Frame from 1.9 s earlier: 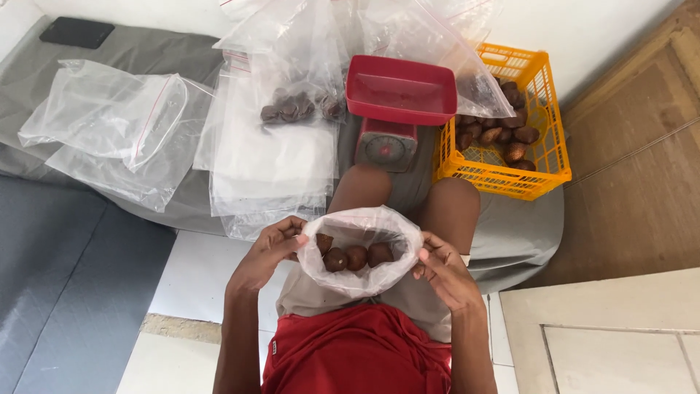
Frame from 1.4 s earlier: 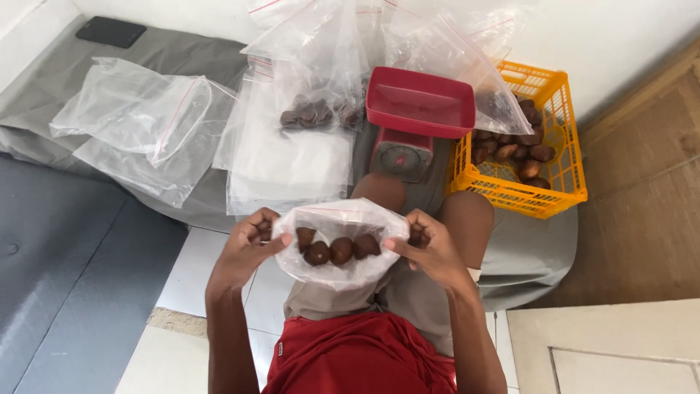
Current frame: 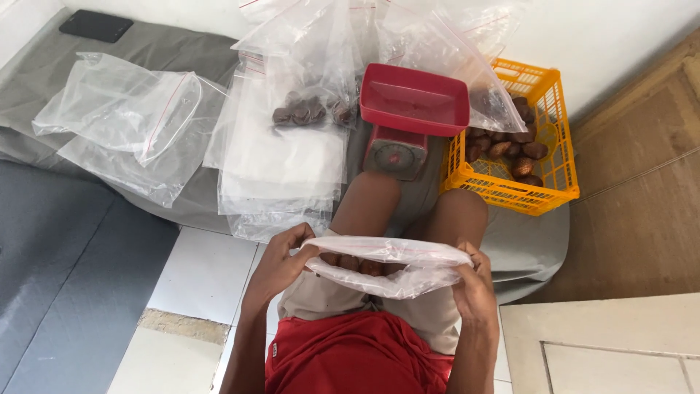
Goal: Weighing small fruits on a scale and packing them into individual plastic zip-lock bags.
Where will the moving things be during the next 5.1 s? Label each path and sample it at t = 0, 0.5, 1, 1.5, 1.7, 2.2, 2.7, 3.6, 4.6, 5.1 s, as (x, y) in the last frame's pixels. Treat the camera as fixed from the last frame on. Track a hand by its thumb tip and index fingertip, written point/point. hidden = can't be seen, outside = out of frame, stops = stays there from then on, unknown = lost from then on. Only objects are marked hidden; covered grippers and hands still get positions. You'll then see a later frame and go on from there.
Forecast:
clear zip-lock bag with four brown fruits: (383, 268) (385, 270) (379, 270) (376, 275) (379, 273) (381, 264) (384, 266) (384, 275) (384, 272) (387, 287)
left hand: (319, 246)/(314, 252) (332, 254)/(335, 243) (331, 274)/(335, 248) (331, 268)/(327, 253) (315, 265)/(316, 253) (299, 244)/(294, 229) (312, 248)/(310, 239) (327, 276)/(326, 256) (295, 258)/(293, 239) (310, 282)/(320, 261)
right hand: (448, 260)/(456, 258) (429, 272)/(429, 257) (423, 294)/(424, 258) (426, 278)/(439, 281) (446, 280)/(457, 280) (481, 279)/(494, 263) (463, 275)/(459, 268) (446, 292)/(447, 274) (483, 290)/(494, 275) (478, 298)/(477, 292)

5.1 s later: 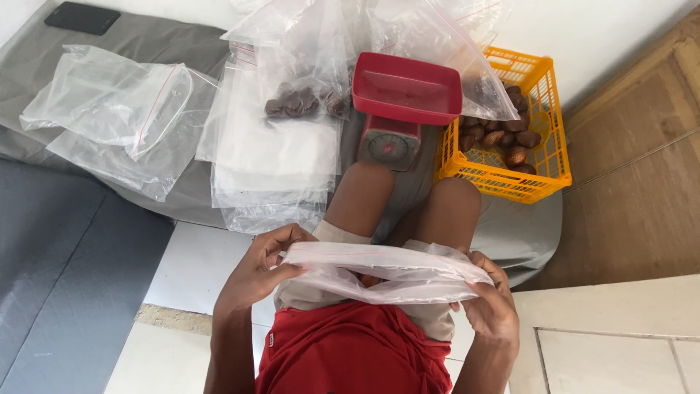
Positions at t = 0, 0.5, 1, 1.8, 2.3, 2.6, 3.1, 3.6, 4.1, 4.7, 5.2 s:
clear zip-lock bag with four brown fruits: (381, 275) (382, 260) (373, 267) (302, 181) (282, 145) (285, 162) (284, 165) (289, 164) (290, 166) (287, 160) (287, 168)
left hand: (303, 272)/(313, 251) (286, 257)/(309, 247) (317, 256)/(302, 253) (191, 147)/(183, 132) (200, 148)/(198, 136) (233, 200)/(228, 192) (246, 204)/(239, 198) (256, 227)/(254, 203) (267, 225)/(261, 210) (231, 200)/(226, 199) (231, 202)/(229, 182)
right hand: (471, 283)/(470, 277) (480, 260)/(463, 243) (442, 260)/(453, 267) (416, 153)/(419, 125) (351, 132)/(353, 121) (353, 162)/(357, 155) (349, 165)/(350, 161) (340, 154)/(352, 148) (343, 160)/(350, 153) (358, 148)/(362, 146) (354, 159)/(349, 150)

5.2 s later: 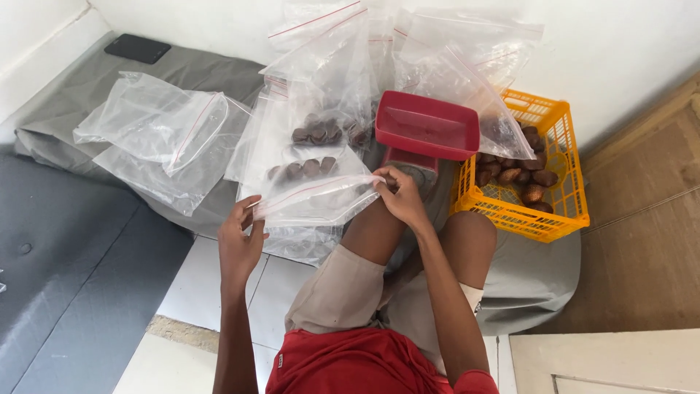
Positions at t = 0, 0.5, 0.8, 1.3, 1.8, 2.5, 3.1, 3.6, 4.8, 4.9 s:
left hand: (260, 219)/(260, 200) (276, 219)/(270, 213) (268, 220)/(272, 206) (272, 218)/(262, 223) (248, 218)/(246, 216) (265, 218)/(255, 206) (261, 223)/(266, 208) (268, 220)/(261, 216) (263, 224)/(258, 217) (262, 221)/(254, 213)
right hand: (377, 185)/(373, 176) (376, 181)/(379, 175) (375, 180)/(375, 174) (372, 188)/(382, 185) (392, 187)/(396, 189) (390, 185)/(389, 177) (392, 185)/(395, 186) (384, 193)/(393, 190) (416, 192)/(410, 184) (418, 191)/(413, 177)

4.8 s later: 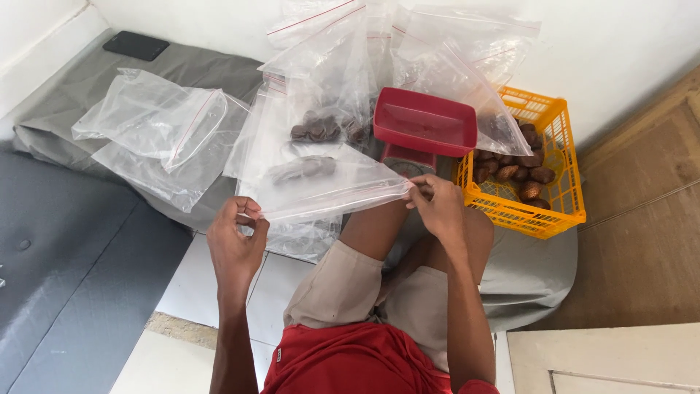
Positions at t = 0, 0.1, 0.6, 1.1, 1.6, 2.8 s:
left hand: (262, 221)/(257, 214) (261, 218)/(253, 210) (262, 226)/(266, 204) (262, 229)/(266, 208) (261, 218)/(267, 204) (282, 203)/(286, 197)
right hand: (413, 190)/(407, 183) (415, 189)/(410, 175) (417, 201)/(412, 178) (418, 189)/(405, 182) (406, 200)/(405, 187) (303, 214)/(304, 183)

